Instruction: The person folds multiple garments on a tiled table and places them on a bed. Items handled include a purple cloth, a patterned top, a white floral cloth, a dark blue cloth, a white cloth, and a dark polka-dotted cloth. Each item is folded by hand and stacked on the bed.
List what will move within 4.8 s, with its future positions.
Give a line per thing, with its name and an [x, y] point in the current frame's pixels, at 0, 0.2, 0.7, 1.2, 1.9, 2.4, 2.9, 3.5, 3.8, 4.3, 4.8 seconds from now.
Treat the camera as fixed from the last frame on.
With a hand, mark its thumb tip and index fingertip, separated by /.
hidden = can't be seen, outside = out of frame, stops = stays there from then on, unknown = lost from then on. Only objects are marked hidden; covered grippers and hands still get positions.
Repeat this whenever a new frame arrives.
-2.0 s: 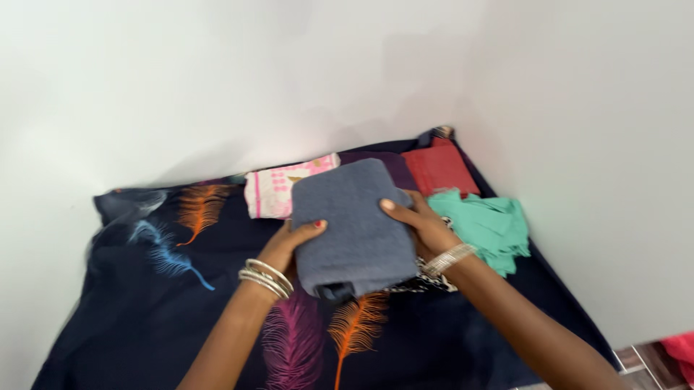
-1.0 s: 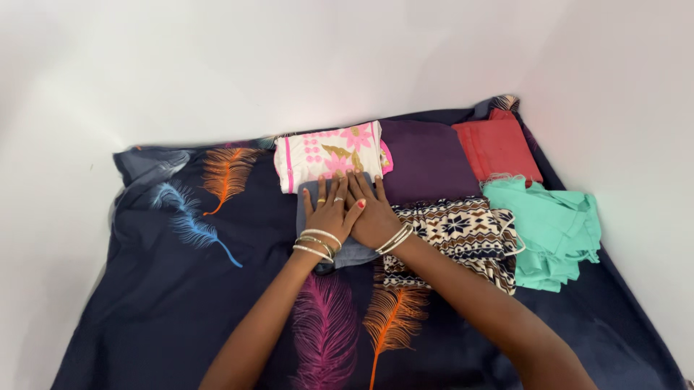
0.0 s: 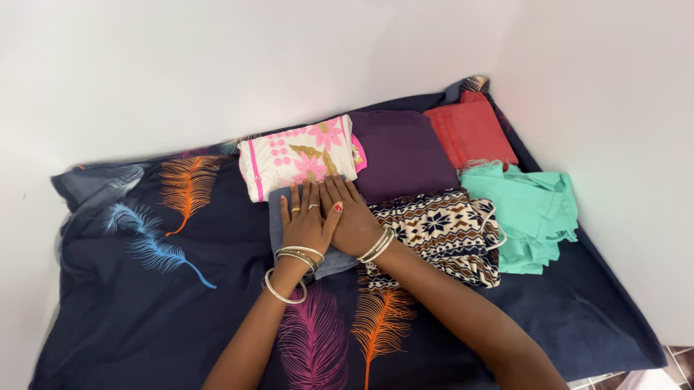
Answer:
left hand: [339, 208]/[313, 183] [339, 209]/[313, 185] [357, 203]/[328, 169] [525, 257]/[499, 200] outside outside outside outside [667, 386]/[643, 375] outside/[647, 358] outside
right hand: [320, 218]/[321, 183] [320, 219]/[321, 184] [336, 213]/[336, 172] [487, 254]/[508, 205] outside outside outside outside outside outside outside

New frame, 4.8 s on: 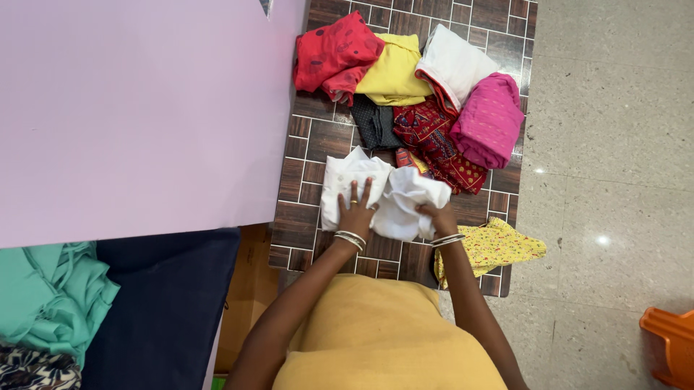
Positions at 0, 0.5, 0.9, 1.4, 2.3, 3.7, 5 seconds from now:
white buttoned garment: [382, 197] [420, 199] [405, 212] [391, 195] [400, 200] [394, 196] [386, 198]
left hand: [368, 226]/[378, 204] [362, 214]/[358, 192] [368, 203]/[349, 189] [332, 199]/[282, 185] [267, 226]/[272, 218] [330, 232]/[310, 185] [330, 213]/[330, 177]
right hand: [417, 207]/[423, 193] [452, 197]/[455, 182] [423, 210]/[420, 194] [469, 198]/[481, 180] [493, 194]/[521, 177] [322, 226]/[322, 195] [357, 179]/[351, 179]

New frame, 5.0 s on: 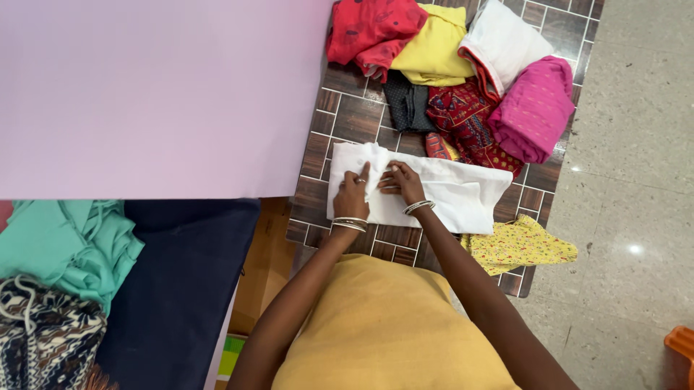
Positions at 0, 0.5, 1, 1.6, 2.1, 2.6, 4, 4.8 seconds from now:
white buttoned garment: [421, 191] [423, 193] [421, 195] [414, 198] [383, 188] [394, 188] [409, 197] [406, 193]
left hand: [362, 198]/[369, 161] [376, 196]/[364, 160] [371, 211]/[359, 170] [353, 203]/[335, 187] [353, 194]/[332, 154] [400, 201]/[384, 159] [395, 230]/[397, 171] [384, 194]/[355, 167]
right hand: [395, 167]/[388, 165] [384, 167]/[401, 144] [359, 206]/[369, 171] [361, 195]/[384, 173] [403, 168]/[377, 175] [428, 172]/[408, 177] [398, 195]/[414, 169] [433, 201]/[465, 194]

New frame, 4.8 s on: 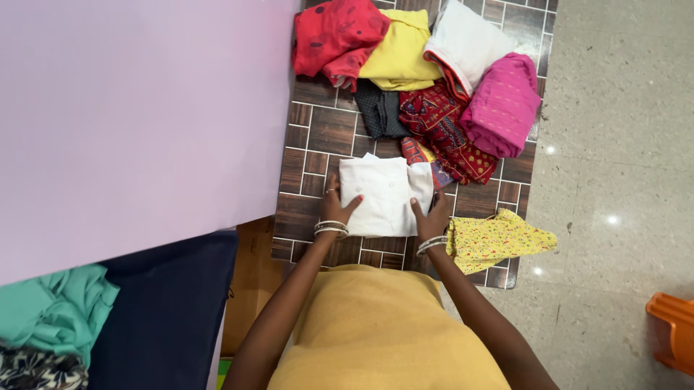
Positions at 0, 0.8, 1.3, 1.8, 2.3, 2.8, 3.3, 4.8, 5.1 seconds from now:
white buttoned garment: [384, 196] [304, 300] outside hidden hidden outside outside outside outside
left hand: [363, 200]/[331, 176] [296, 266]/[264, 216] outside outside outside outside outside outside outside
right hand: [411, 201]/[441, 190] [354, 270]/[356, 218] outside outside outside outside outside outside outside

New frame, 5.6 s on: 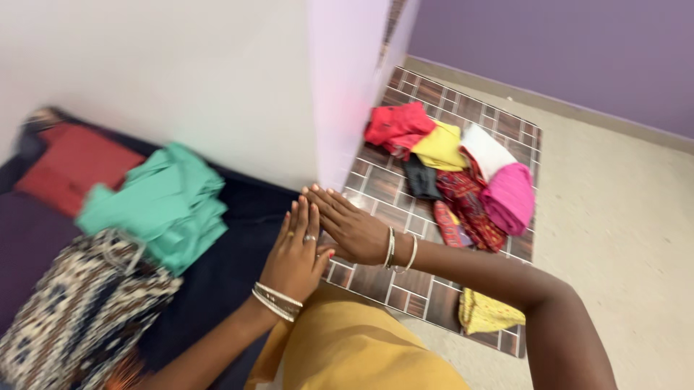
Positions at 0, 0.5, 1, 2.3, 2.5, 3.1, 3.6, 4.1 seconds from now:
dark gray polka-dotted garment: [422, 180] [422, 180] [422, 180] [411, 200] [409, 204] [450, 210] [446, 214] [455, 219]
left hand: [333, 251]/[311, 206] [426, 213]/[428, 177] [442, 204]/[450, 179] [399, 205]/[391, 197] [393, 202]/[387, 199] [427, 209]/[414, 190] [459, 221]/[455, 193] [427, 200]/[416, 200]
right hand: [321, 251]/[308, 200] [420, 209]/[426, 171] [445, 197]/[454, 175] [405, 207]/[423, 182] [409, 208]/[417, 185] [505, 201]/[504, 199] [507, 187]/[508, 211] [498, 194]/[501, 193]

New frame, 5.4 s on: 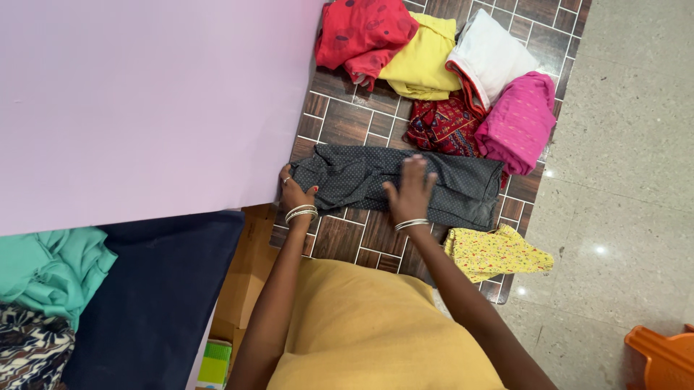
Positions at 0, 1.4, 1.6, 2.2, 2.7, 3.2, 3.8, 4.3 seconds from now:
dark gray polka-dotted garment: [397, 184] [440, 196] [439, 196] [398, 197] [394, 198] [385, 194] [430, 200] [437, 203]
left hand: [316, 187]/[287, 167] [385, 185]/[370, 178] [377, 189]/[366, 185] [343, 188]/[326, 183] [344, 198]/[322, 187] [350, 187]/[321, 167] [413, 194]/[404, 176] [430, 222]/[436, 180]
right hand: [386, 183]/[411, 158] [393, 203]/[411, 176] [403, 186]/[417, 167] [386, 195]/[396, 176] [374, 206]/[384, 181] [420, 199]/[420, 192] [442, 202]/[452, 192] [444, 197]/[459, 175]

